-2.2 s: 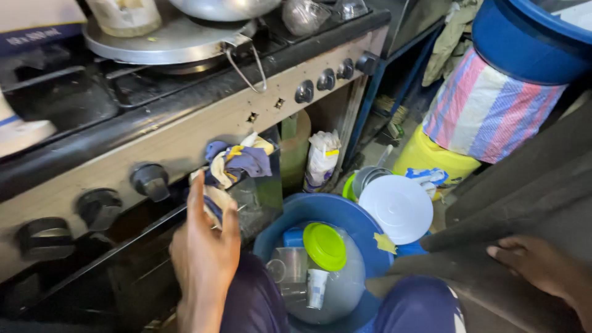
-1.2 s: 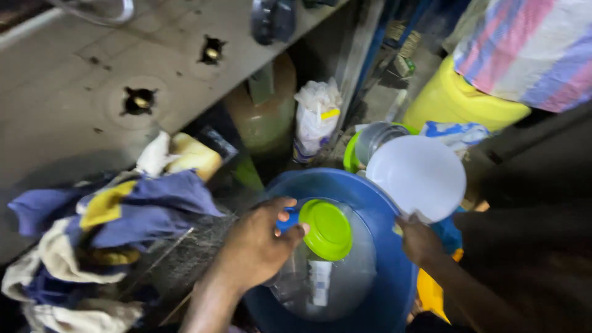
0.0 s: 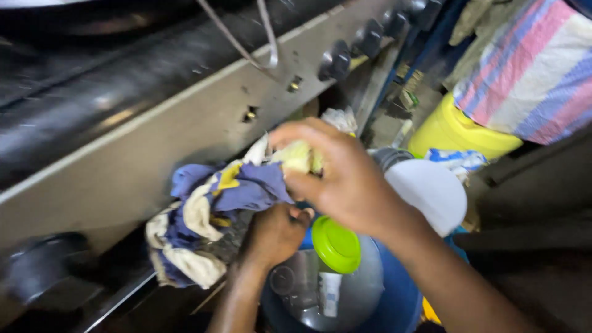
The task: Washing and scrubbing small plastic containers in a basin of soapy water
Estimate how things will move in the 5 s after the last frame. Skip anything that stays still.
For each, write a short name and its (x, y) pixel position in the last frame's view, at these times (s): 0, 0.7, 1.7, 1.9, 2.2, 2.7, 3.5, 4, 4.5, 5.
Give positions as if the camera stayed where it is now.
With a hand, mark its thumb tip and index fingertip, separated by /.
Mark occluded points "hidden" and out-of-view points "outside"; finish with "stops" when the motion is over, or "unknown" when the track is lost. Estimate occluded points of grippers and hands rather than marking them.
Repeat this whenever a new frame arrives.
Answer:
small piece of cream bar soap: (285, 153) hidden (370, 236) (373, 242) (352, 245) (349, 236) (345, 224) (351, 208) stops
left hand: (308, 216)/(301, 232) (330, 231)/(322, 211) (329, 222)/(323, 207) (329, 220)/(322, 204) (326, 217)/(319, 203) (326, 221)/(320, 206) (332, 222)/(326, 206) (330, 224)/(324, 206) (333, 224)/(325, 207) (339, 230)/(332, 214)
right hand: (292, 173)/(270, 144) (350, 306)/(352, 294) (357, 220)/(360, 234) (352, 234)/(351, 232) (345, 242)/(343, 257) (335, 274)/(336, 276) (342, 239)/(342, 239) (363, 246)/(365, 252) (358, 307)/(362, 297) (379, 252)/(376, 249)

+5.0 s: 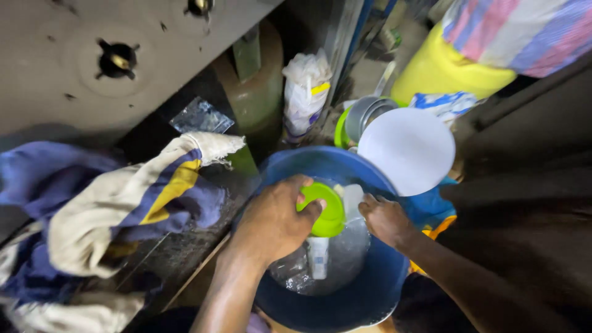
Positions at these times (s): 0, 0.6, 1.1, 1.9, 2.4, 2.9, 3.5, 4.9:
clear plastic cup: (352, 201) (353, 171) (323, 163) (351, 176) (336, 167) (338, 175) (343, 181) (367, 180)
yellow sponge scrap: hidden (379, 206) (393, 198) (338, 173) (350, 190) (338, 202) (336, 201) (353, 189)
left hand: (318, 203)/(311, 184) (375, 171)/(337, 139) (327, 142)/(309, 137) (354, 150)/(343, 156) (322, 141)/(323, 140) (311, 143)/(311, 138) (321, 140)/(312, 132) (342, 139)/(357, 154)
right hand: (367, 214)/(364, 211) (367, 195)/(379, 194) (396, 192)/(387, 191) (346, 234)/(347, 170) (360, 202)/(339, 171) (335, 214)/(319, 189) (345, 219)/(339, 197) (360, 192)/(357, 179)

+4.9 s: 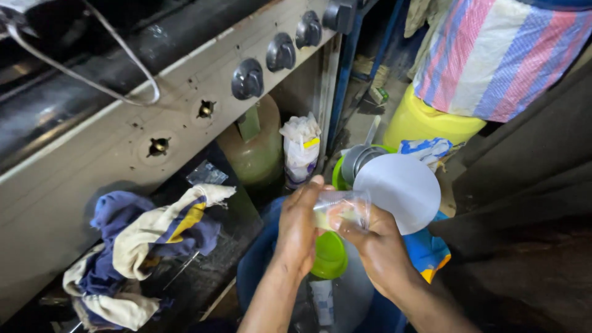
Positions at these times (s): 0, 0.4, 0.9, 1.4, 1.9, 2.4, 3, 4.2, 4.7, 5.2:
clear plastic cup: (340, 211) (346, 203) (343, 198) (348, 213) (352, 212) (346, 210) (345, 225) (338, 214) (332, 216) (339, 212)
yellow sponge scrap: (328, 218) (348, 203) (352, 195) (343, 218) (368, 203) (350, 210) (344, 207) (353, 215) (345, 226) (358, 207)
left hand: (318, 179)/(332, 191) (326, 184)/(332, 185) (341, 206)/(328, 190) (322, 231)/(335, 199) (371, 238)/(359, 207) (343, 236)/(332, 204) (363, 261)/(342, 216) (352, 232)/(330, 196) (331, 219)/(323, 193) (353, 228)/(335, 192)
right hand: (334, 220)/(332, 210) (346, 214)/(362, 200) (364, 212)/(363, 181) (354, 228)/(342, 205) (365, 212)/(371, 197) (378, 209)/(363, 198) (346, 215)/(336, 209) (354, 215)/(353, 221) (343, 226)/(341, 231) (357, 208)/(354, 215)

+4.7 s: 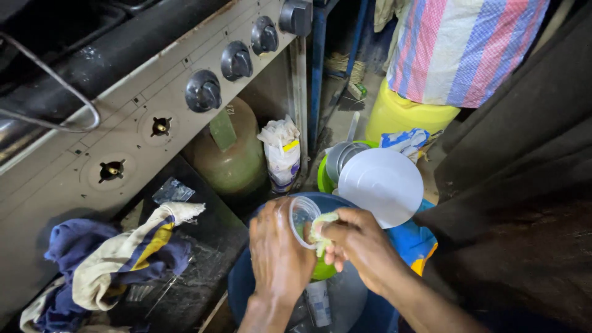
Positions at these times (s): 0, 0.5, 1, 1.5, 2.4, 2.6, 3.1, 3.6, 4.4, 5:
clear plastic cup: (306, 222) (311, 219) (312, 212) (294, 218) (299, 211) (300, 216) (303, 230) (260, 203) (289, 217) (285, 230)
yellow sponge scrap: (321, 230) (331, 210) (327, 196) hidden hidden (294, 219) hidden hidden hidden (294, 213)
left hand: (306, 225)/(294, 200) (326, 233)/(305, 198) (309, 212)/(311, 214) (298, 219)/(306, 210) (309, 233)/(310, 210) (298, 229)/(309, 213) (282, 229)/(299, 214) (260, 200)/(254, 201) (295, 214)/(281, 204) (277, 204)/(284, 204)
right hand: (320, 230)/(318, 235) (331, 211)/(329, 218) (328, 197)/(334, 208) (296, 233)/(295, 195) (307, 200)/(304, 184) (301, 232)/(288, 203) (293, 231)/(286, 221) (280, 270)/(265, 220) (301, 243)/(293, 195) (287, 233)/(296, 191)

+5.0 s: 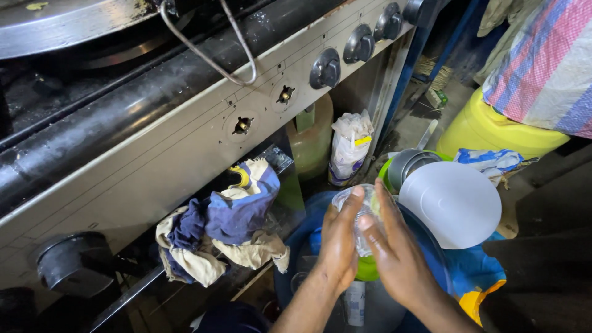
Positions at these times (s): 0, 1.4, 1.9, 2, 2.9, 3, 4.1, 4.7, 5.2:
clear plastic cup: (360, 217) (376, 231) (377, 230) (386, 247) (388, 250) (385, 249) (364, 198) (367, 191) (369, 193)
yellow sponge scrap: (374, 203) (379, 199) (391, 194) (376, 207) (383, 205) (378, 206) (396, 193) (385, 202) (412, 190)
left hand: (359, 191)/(363, 193) (348, 213)/(353, 208) (360, 216)/(370, 210) (364, 216)/(373, 222) (365, 218)/(373, 221) (377, 220)/(375, 226) (365, 210)/(368, 187) (361, 221)/(353, 213) (356, 196)/(357, 181)
right hand: (365, 220)/(377, 184) (386, 194)/(380, 196) (399, 192)/(395, 196) (384, 203)/(381, 203) (388, 204)/(384, 204) (386, 204)/(386, 206) (405, 197)/(397, 184) (389, 213)/(388, 203) (419, 198)/(414, 182)

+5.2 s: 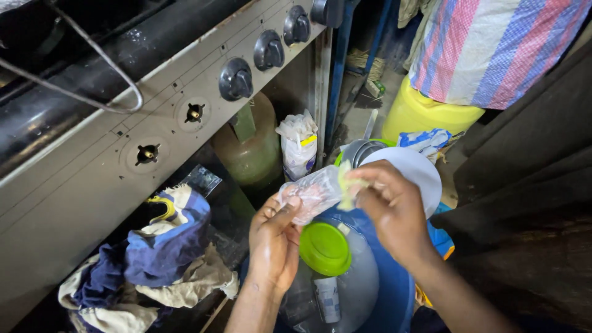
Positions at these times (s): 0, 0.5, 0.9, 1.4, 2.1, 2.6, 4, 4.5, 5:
clear plastic cup: (311, 194) (319, 203) (313, 203) (326, 239) (300, 224) (318, 225) (326, 234) (353, 291) (329, 280)
yellow sponge scrap: (348, 185) (344, 193) (338, 196) (319, 210) (322, 211) (335, 204) (370, 229) hidden hidden
left hand: (298, 200)/(299, 185) (288, 197)/(300, 193) (279, 195)/(294, 192) (314, 205)/(316, 228) (309, 201)/(293, 190) (340, 221)/(321, 196) (351, 261)/(335, 233) (316, 258)/(300, 229) (318, 241)/(309, 218)
right hand: (356, 192)/(348, 178) (350, 197)/(345, 192) (347, 206)/(340, 205) (330, 206)/(327, 205) (325, 220)/(324, 214) (341, 207)/(333, 202) (356, 231)/(349, 222) (374, 263)/(379, 259) (317, 272)/(308, 263)

